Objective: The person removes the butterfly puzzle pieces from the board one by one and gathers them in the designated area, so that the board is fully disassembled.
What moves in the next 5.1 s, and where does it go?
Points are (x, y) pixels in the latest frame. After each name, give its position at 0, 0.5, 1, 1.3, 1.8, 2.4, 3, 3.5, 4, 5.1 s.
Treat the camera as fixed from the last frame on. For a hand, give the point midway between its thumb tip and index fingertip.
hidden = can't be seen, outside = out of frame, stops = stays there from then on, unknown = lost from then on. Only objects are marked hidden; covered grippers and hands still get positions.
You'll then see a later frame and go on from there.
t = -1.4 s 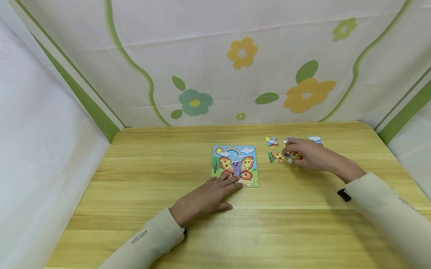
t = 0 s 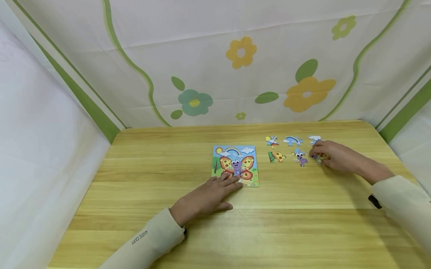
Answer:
right hand: (319, 160) (320, 159) (319, 157) (305, 155) (279, 153) (252, 159) (228, 166) (221, 174) stops

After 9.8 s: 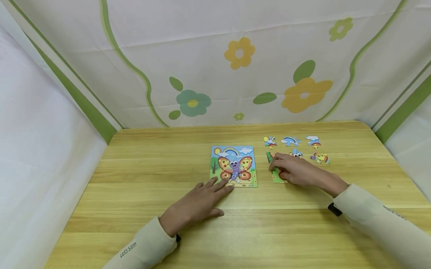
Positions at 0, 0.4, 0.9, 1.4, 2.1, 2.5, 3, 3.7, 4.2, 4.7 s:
right hand: (276, 175) (276, 175) (272, 170) (250, 170) (236, 177) (236, 179) stops

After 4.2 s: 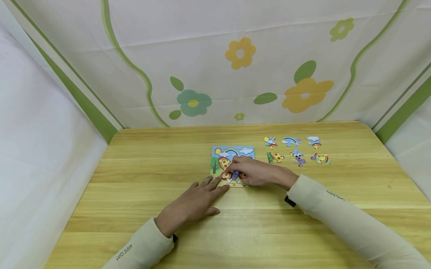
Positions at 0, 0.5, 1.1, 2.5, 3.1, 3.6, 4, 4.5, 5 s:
purple butterfly lower body puzzle piece: (234, 177) (235, 176) (235, 177) (236, 174) (248, 172) (272, 169) (290, 173) (303, 176) (305, 176)
right hand: (233, 178) (233, 179) (234, 178) (235, 175) (247, 170) (272, 168) (290, 170) (304, 174) (306, 175)

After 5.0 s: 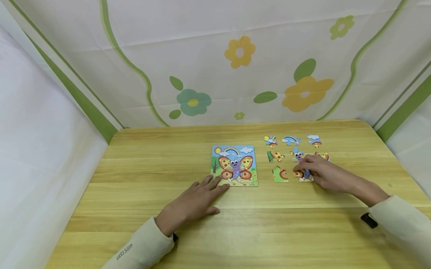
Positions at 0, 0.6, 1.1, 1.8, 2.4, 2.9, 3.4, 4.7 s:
right hand: (306, 174) (305, 174) (305, 174) (295, 168) (260, 169) (247, 172) (245, 177) (243, 179)

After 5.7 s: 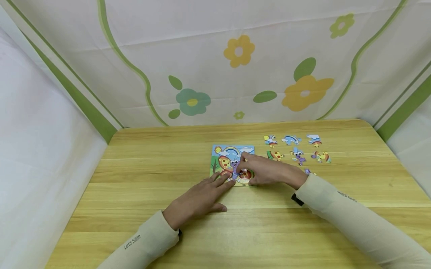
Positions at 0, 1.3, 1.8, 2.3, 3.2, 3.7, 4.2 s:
red wing corner puzzle piece: (247, 176) (249, 173) (268, 169) (305, 166) (329, 171) (332, 173) (328, 175)
right hand: (243, 181) (246, 177) (267, 173) (304, 169) (328, 174) (330, 177) (328, 178)

